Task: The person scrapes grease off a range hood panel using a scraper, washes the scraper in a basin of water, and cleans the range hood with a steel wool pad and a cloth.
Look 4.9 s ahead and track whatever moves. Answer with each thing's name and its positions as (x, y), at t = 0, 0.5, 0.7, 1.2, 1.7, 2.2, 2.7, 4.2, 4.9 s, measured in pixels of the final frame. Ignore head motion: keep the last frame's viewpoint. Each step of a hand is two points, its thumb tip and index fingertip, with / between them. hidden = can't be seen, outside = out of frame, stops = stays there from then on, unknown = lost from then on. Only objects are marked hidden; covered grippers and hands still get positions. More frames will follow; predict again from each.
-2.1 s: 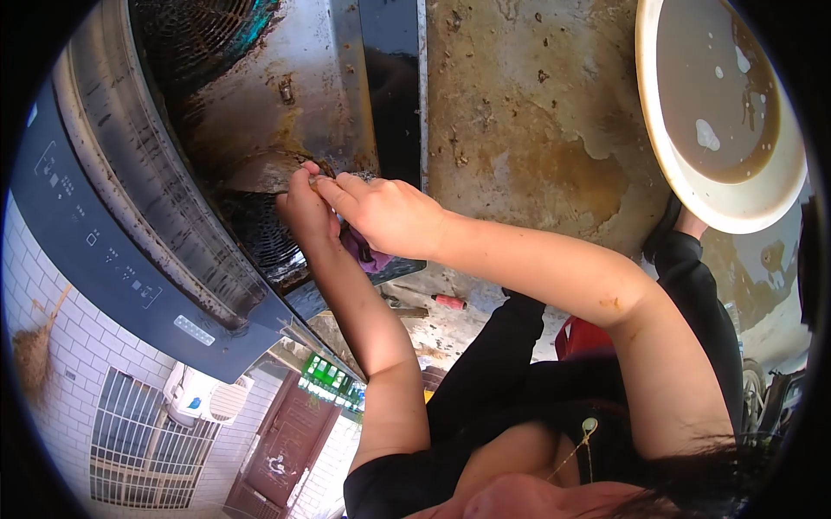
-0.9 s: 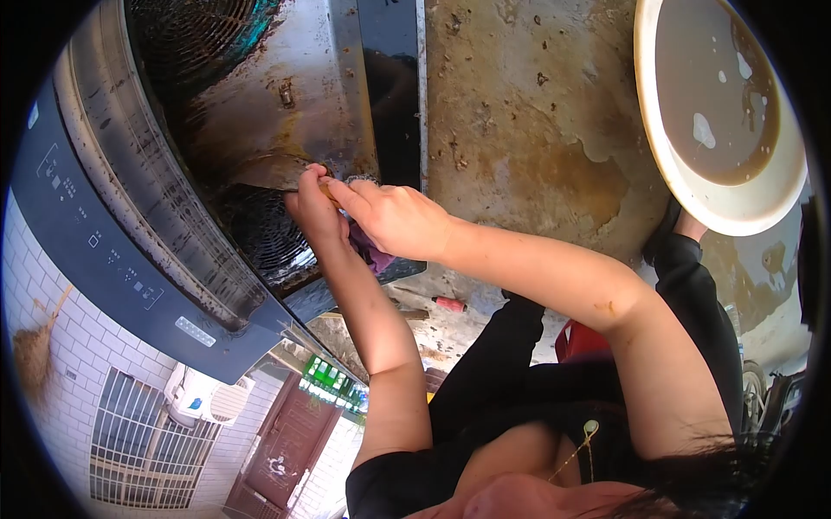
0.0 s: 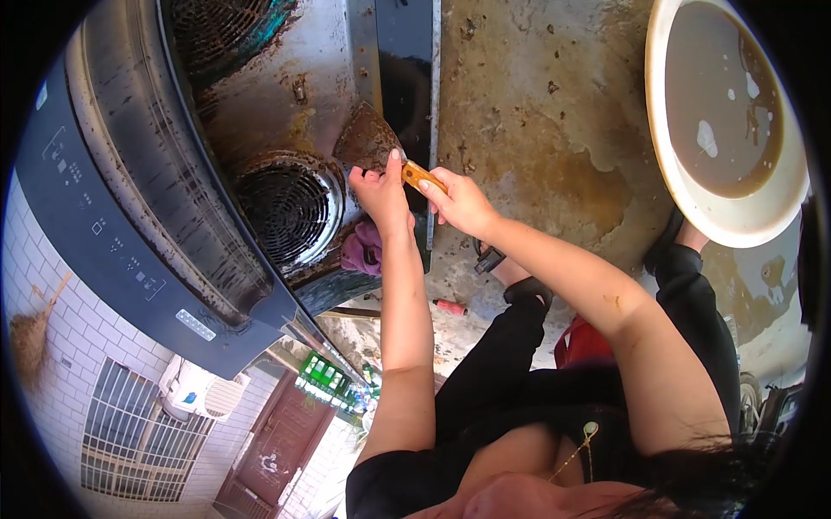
metal scraper with wooden handle: (383, 153) (367, 162) (361, 170) (365, 156) (327, 138) (318, 127) (337, 89) (610, 109) (608, 118)
left hand: (392, 150)/(373, 152) (367, 175)/(378, 180) (357, 181)/(365, 187) (364, 166)/(373, 167) (326, 146)/(337, 145) (316, 135)/(327, 131) (302, 154)/(271, 156) (284, 143)/(259, 137) (372, 207)/(356, 184)
right hand: (420, 185)/(425, 189) (392, 200)/(399, 212) (377, 211)/(382, 222) (391, 199)/(407, 200) (365, 170)/(386, 164) (355, 154)/(374, 145) (380, 105)/(393, 96) (663, 180)/(643, 168) (661, 192)/(642, 180)

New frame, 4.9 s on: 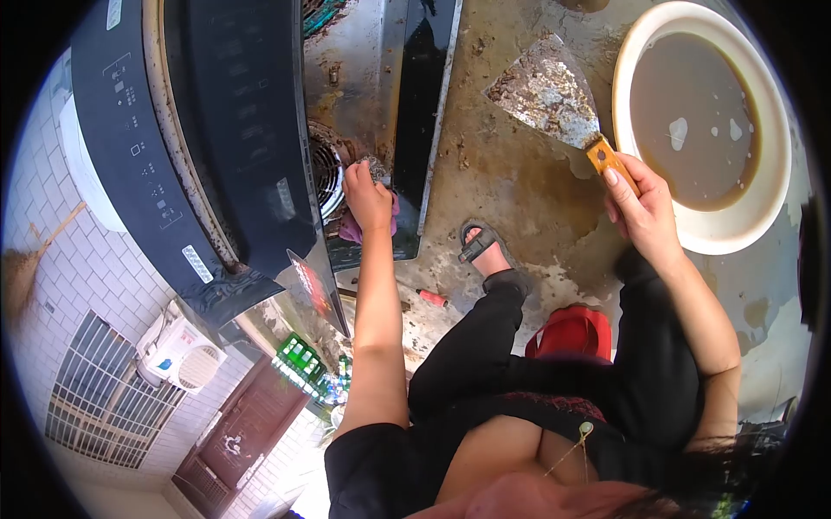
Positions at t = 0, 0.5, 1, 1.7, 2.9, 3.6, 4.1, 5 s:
metal scraper with wooden handle: (566, 114) (455, 143) (390, 136) (383, 142) (383, 138) (383, 142) (388, 150) (386, 141)
steel wool pad: (374, 170) (373, 188) (376, 191) stops
left hand: (376, 183)/(366, 161) (382, 196)/(363, 186) (387, 198)/(365, 188) (401, 202)/(370, 182) stops
right hand: (606, 169)/(595, 164) (503, 172)/(504, 153) (419, 143)/(416, 127) (406, 147)/(409, 134) (408, 137)/(406, 122) (404, 144)/(408, 131) (413, 155)/(413, 141) (407, 144)/(411, 130)

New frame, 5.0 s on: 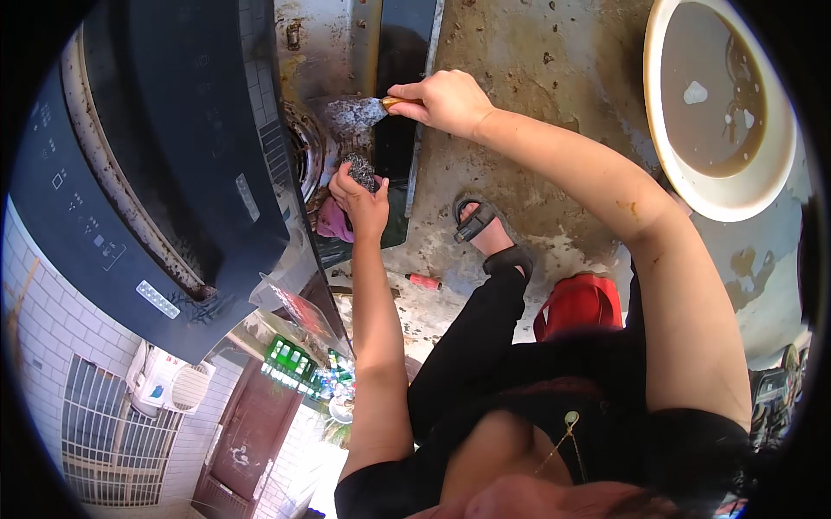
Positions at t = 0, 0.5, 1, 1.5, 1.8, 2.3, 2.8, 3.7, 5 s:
metal scraper with wooden handle: (365, 112) (361, 113) (372, 104) (342, 152) (341, 146) (335, 153) (340, 167) (337, 162) (348, 143)
left hand: (384, 181)/(347, 163) (385, 181)/(346, 163) (384, 180)/(344, 162) (330, 139)/(334, 126) (332, 134)/(333, 122) (341, 143)/(340, 131) (346, 159)/(344, 145) (342, 154)/(340, 141) (369, 136)/(346, 134)
right hand: (393, 112)/(394, 95) (389, 111)/(390, 92) (413, 125)/(411, 101) (405, 179)/(371, 152) (402, 179)/(375, 149) (414, 186)/(372, 151) (414, 197)/(380, 168) (411, 195)/(372, 160) (391, 181)/(384, 157)

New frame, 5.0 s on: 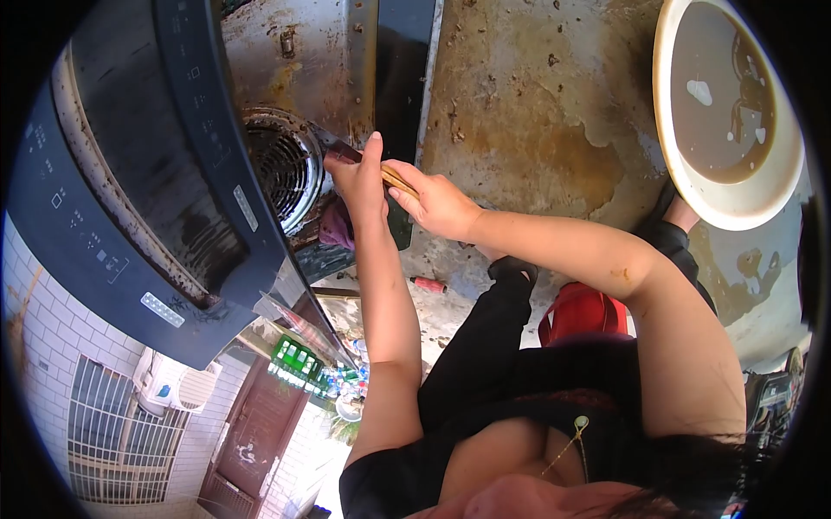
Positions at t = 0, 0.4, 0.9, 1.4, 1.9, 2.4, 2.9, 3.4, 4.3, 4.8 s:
metal scraper with wooden handle: (348, 152) (348, 129) (350, 149) (336, 152) (336, 158) (338, 164) (343, 155) stops
left hand: (370, 143)/(346, 141) (371, 120)/(338, 124) (373, 142)/(346, 151) (364, 146)/(344, 137) (360, 148)/(341, 138) (366, 149)/(344, 134) (354, 140)/(345, 123) (348, 142)/(345, 123) stops
right hand: (392, 191)/(385, 165) (389, 177)/(385, 150) (394, 194)/(388, 174) (398, 188)/(384, 158) (404, 190)/(383, 159) (415, 183)/(387, 155) (414, 157)/(377, 133) (402, 149)/(383, 130) (404, 150)/(364, 130) (405, 156)/(371, 131)

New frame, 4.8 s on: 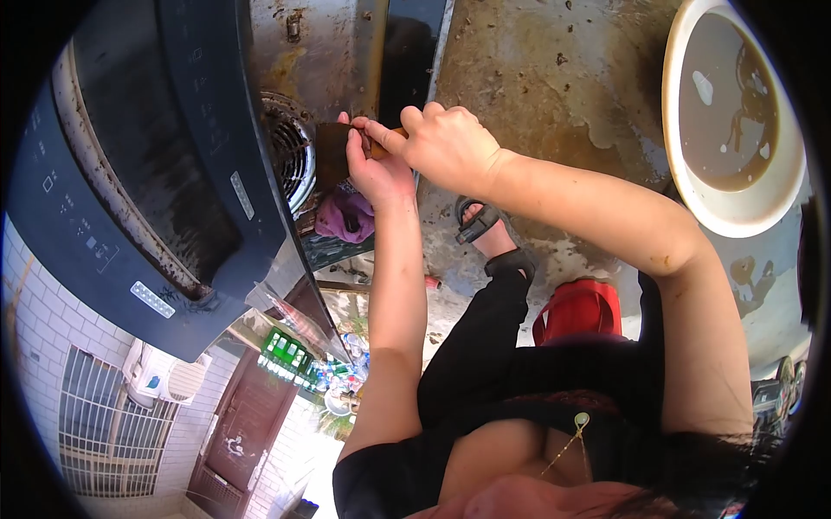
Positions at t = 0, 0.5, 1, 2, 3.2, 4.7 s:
metal scraper with wooden handle: (339, 145) (336, 137) (342, 145) (342, 161) (362, 115) (381, 134)
left hand: (350, 133)/(345, 115) (340, 137)/(344, 115) (347, 147)/(354, 130) (344, 164)/(352, 152) (360, 182)/(345, 172) (394, 246)/(367, 230)
right hand: (409, 147)/(375, 120) (402, 170)/(375, 147) (403, 188)/(378, 159) (400, 211)/(376, 180) (396, 122)/(405, 101) (403, 168)/(398, 148)

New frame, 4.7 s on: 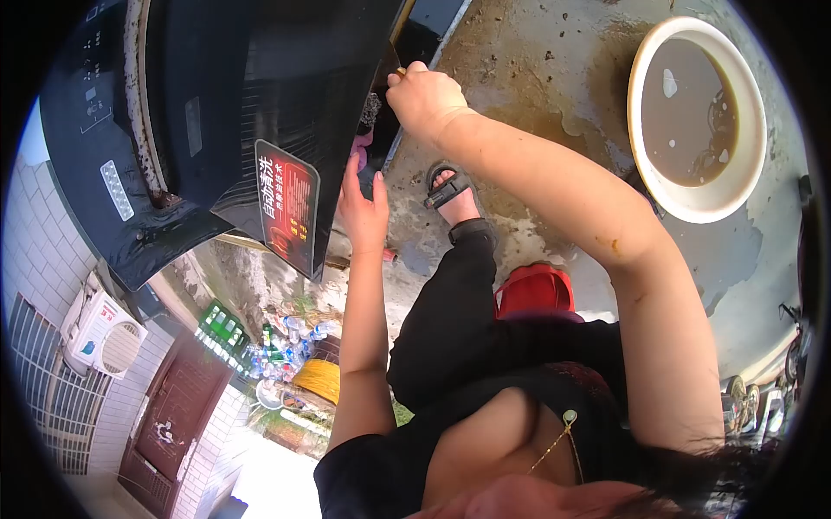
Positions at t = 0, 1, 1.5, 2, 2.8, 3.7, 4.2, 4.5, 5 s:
metal scraper with wooden handle: (396, 70) (392, 86) (376, 111) (390, 89) (394, 97) (391, 60) (390, 99) (394, 107) (377, 121)
steel wool pad: (370, 110) (347, 180) (349, 179) (351, 177) (346, 175) (346, 164) (342, 157) (310, 190) (259, 250)
purple cloth: (361, 145) (361, 145) (361, 145) (361, 145) (361, 145) (361, 145) (360, 142) (355, 154) (240, 242)
left hand: (379, 177)/(358, 157) (355, 167)/(333, 156) (352, 168)/(329, 155) (363, 163)/(328, 150) (359, 161)/(326, 151) (360, 159)/(324, 151) (354, 149)/(325, 139) (342, 174)/(317, 170) (261, 223)/(245, 248)
right hand: (408, 101)/(406, 87) (409, 120)/(403, 101) (391, 130)/(398, 119) (393, 114)/(400, 106) (405, 119)/(404, 106) (425, 86)/(397, 61) (430, 135)/(411, 97) (432, 152)/(411, 112) (381, 147)/(384, 133)

